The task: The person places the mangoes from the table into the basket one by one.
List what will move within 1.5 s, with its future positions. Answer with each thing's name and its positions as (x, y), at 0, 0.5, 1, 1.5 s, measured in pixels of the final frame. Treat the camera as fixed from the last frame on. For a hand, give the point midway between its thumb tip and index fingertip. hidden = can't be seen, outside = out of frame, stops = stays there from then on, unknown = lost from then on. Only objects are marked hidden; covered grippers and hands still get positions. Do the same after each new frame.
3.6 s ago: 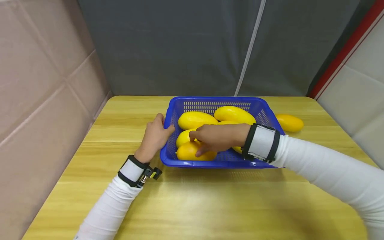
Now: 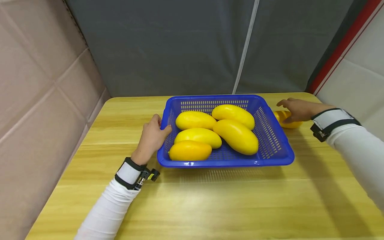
orange-yellow mango: (286, 119) (287, 119) (288, 120) (294, 108)
right hand: (283, 115) (284, 118) (284, 118) (289, 107)

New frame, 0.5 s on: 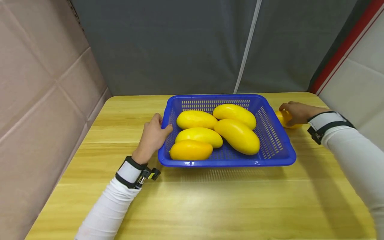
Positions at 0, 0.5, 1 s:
orange-yellow mango: (289, 119) (290, 120) (296, 108)
right hand: (286, 118) (286, 118) (291, 107)

